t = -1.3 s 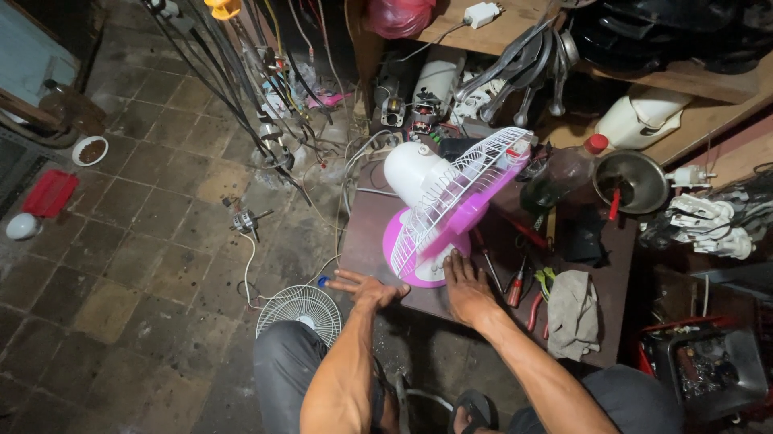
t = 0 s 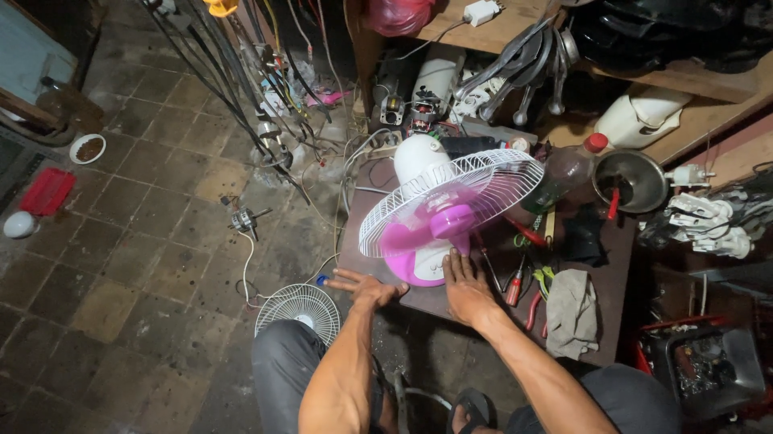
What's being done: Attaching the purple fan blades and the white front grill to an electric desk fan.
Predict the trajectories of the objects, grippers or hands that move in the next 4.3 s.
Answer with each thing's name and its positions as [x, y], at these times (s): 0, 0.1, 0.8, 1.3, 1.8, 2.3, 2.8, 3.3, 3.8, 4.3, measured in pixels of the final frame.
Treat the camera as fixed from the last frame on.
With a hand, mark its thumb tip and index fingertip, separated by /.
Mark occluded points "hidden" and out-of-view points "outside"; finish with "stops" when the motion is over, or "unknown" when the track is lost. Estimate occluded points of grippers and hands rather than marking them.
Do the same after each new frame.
right hand: [453, 312]/[449, 262] [453, 312]/[450, 262] [452, 314]/[450, 265] [453, 313]/[449, 264] [453, 313]/[449, 263] [452, 315]/[445, 264] [446, 307]/[434, 266] stops

